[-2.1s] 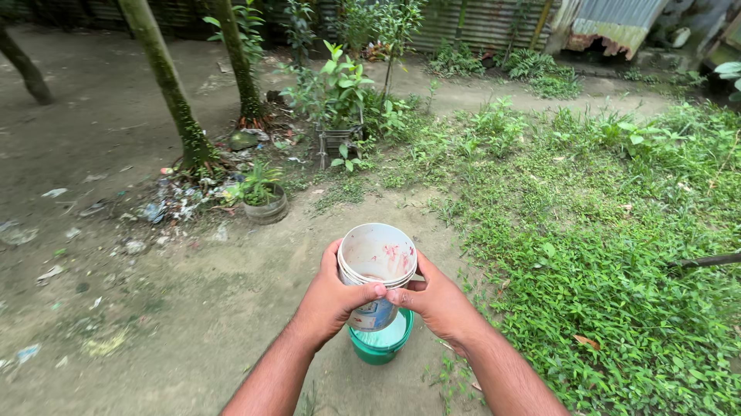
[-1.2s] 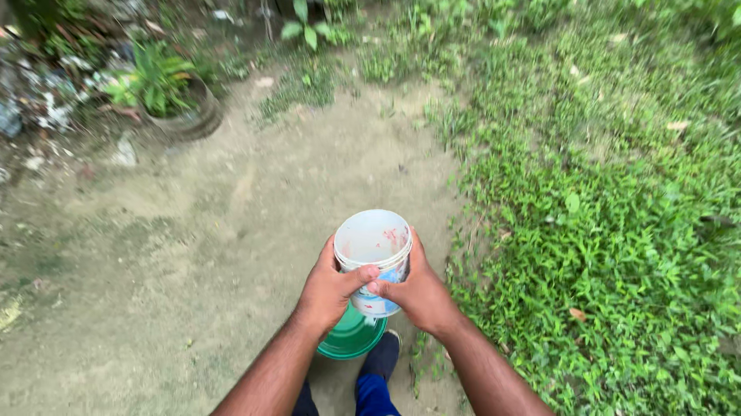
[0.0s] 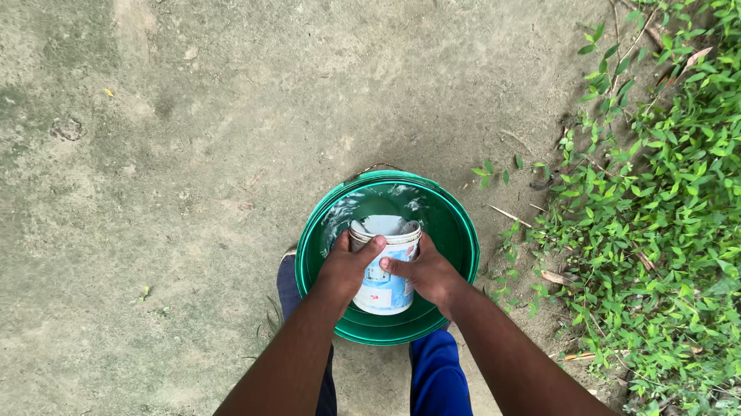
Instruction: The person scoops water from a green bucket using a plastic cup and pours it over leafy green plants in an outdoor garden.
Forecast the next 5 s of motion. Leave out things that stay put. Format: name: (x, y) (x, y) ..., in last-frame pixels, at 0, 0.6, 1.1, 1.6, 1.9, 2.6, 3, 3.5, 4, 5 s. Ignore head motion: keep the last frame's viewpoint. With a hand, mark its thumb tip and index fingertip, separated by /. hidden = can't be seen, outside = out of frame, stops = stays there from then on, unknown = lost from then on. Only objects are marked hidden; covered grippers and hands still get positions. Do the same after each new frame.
white plastic cup with blue label: (384, 265) (387, 256) (410, 257) hidden hidden hidden hidden hidden hidden hidden
left hand: (382, 239)/(359, 231) (387, 259)/(373, 227) (408, 296)/(366, 209) unknown
right hand: (379, 262)/(400, 234) (383, 281)/(403, 224) (400, 317)/(453, 208) unknown

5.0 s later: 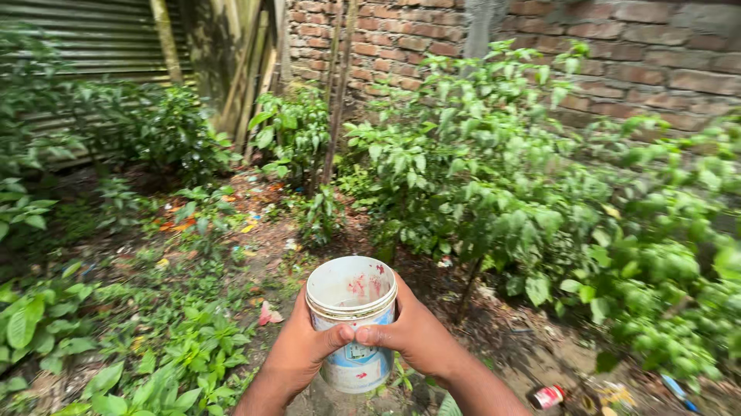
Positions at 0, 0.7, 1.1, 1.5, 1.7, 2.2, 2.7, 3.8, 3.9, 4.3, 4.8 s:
white plastic cup with blue label: (352, 322) (253, 220) (201, 206) (159, 200) (139, 192) (112, 184) (100, 186) (89, 180) (91, 182) (90, 181) (79, 197)
left hand: (348, 328)/(335, 277) (251, 219)/(237, 203) (205, 208)/(184, 194) (170, 200)/(139, 190) (152, 194)/(119, 182) (135, 191)/(91, 177) (130, 193)/(92, 171) (121, 187)/(81, 166) (122, 188)/(85, 166) (122, 183)/(73, 169) (112, 202)/(65, 184)
right hand: (354, 336)/(360, 271) (256, 220)/(255, 197) (225, 206)/(207, 184) (178, 193)/(158, 185) (171, 195)/(154, 195) (157, 194)/(153, 199) (140, 210)/(130, 214) (132, 195)/(128, 202) (129, 198)/(122, 203) (142, 201)/(134, 207) (137, 186)/(134, 194)

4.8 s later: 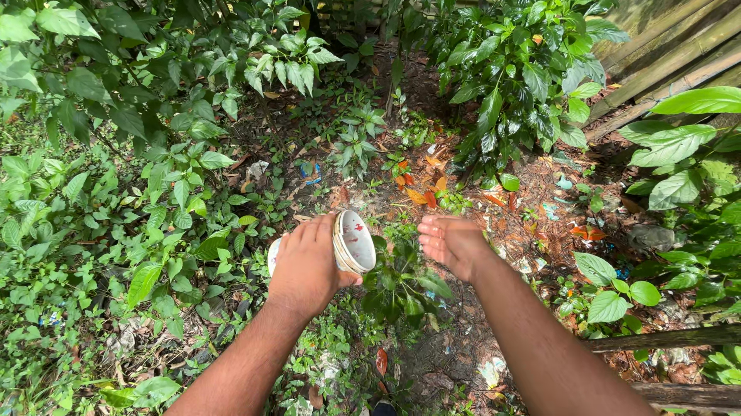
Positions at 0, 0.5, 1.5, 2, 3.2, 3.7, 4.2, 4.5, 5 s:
white plastic cup with blue label: (326, 248) (351, 241) (371, 238) (392, 233) (385, 220) (392, 220) (381, 219) (373, 212) (337, 202)
left hand: (358, 284)/(330, 208) (377, 284)/(371, 206) (397, 279)/(384, 201) (416, 278)/(408, 198) (404, 263)/(416, 194) (415, 258)/(403, 184) (399, 260)/(408, 192) (387, 253)/(408, 191) (359, 240)/(362, 175)
right hand: (436, 219)/(425, 220) (407, 238)/(396, 242) (438, 235)/(425, 237) (438, 231)/(420, 227) (436, 236)/(425, 235) (466, 220)/(454, 219) (425, 232)/(406, 228) (419, 230)/(404, 228) (424, 203)/(413, 206)

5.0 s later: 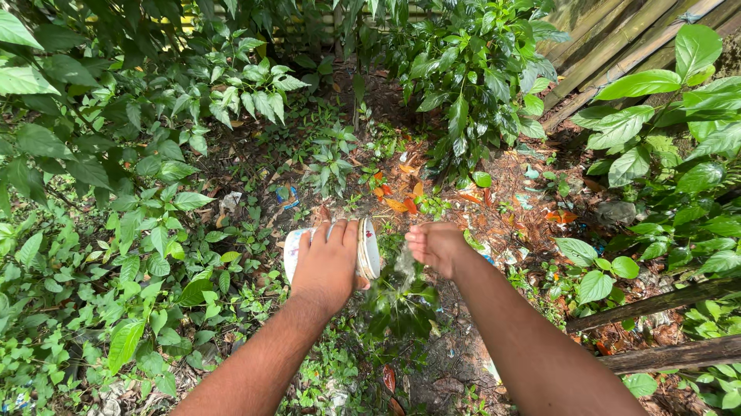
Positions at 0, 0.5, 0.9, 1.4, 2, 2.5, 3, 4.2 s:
white plastic cup with blue label: (332, 253) (349, 252) (362, 244) (338, 255) (356, 246) (338, 263) (368, 247) (235, 410)
left hand: (364, 287)/(351, 219) (375, 290)/(375, 225) (388, 282)/(390, 215) (368, 292)/(361, 224) (381, 284)/(382, 220) (363, 300)/(366, 236) (389, 275)/(405, 238) outside/(190, 374)
right hand: (420, 226)/(409, 231) (418, 247)/(405, 248) (420, 249)/(405, 249) (427, 238)/(415, 239) (408, 254)/(393, 256) (411, 237)/(404, 237) (418, 259)/(399, 260) outside/(270, 347)

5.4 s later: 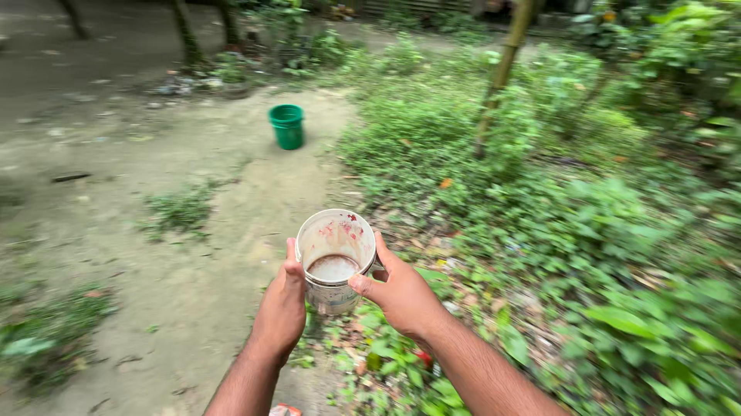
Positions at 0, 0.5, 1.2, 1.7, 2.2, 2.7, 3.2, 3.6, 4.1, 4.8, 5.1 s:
white plastic cup with blue label: (335, 260) (229, 249) (208, 225) (187, 197) (192, 176) (182, 138) (198, 130) (222, 153) (246, 178) (261, 202) (260, 202)
left hand: (293, 260)/(290, 240) (188, 253)/(197, 248) (179, 244)/(185, 261) (156, 201)/(163, 223) (165, 177)/(167, 196) (158, 137)/(163, 154) (177, 130)/(183, 131) (219, 150)/(206, 144) (247, 173)/(242, 174) (261, 193)/(249, 198) (260, 194)/(250, 198)
right hand: (350, 281)/(375, 230) (246, 255)/(262, 212) (238, 229)/(239, 199) (208, 202)/(218, 185) (208, 184)/(221, 168) (193, 153)/(209, 128) (205, 145)/(224, 122) (225, 159)/(244, 151) (247, 176)/(255, 177) (259, 193)/(275, 201) (258, 195)/(273, 201)

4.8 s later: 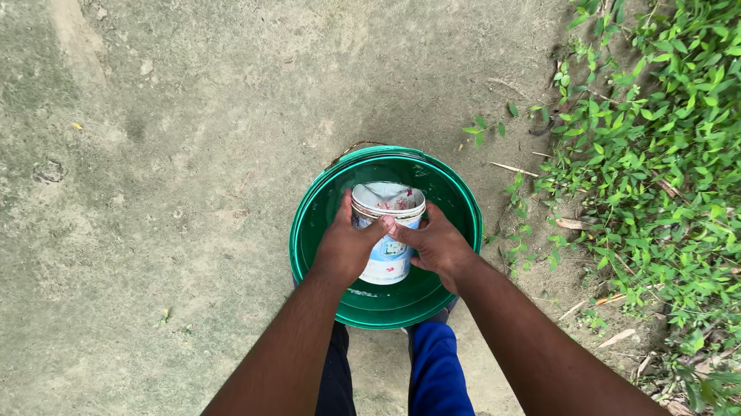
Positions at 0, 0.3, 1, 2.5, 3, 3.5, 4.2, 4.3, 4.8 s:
left hand: (391, 220)/(347, 189) (386, 214)/(347, 184) (396, 256)/(370, 203) unknown
right hand: (387, 223)/(412, 204) (381, 219)/(404, 197) (393, 257)/(427, 203) unknown

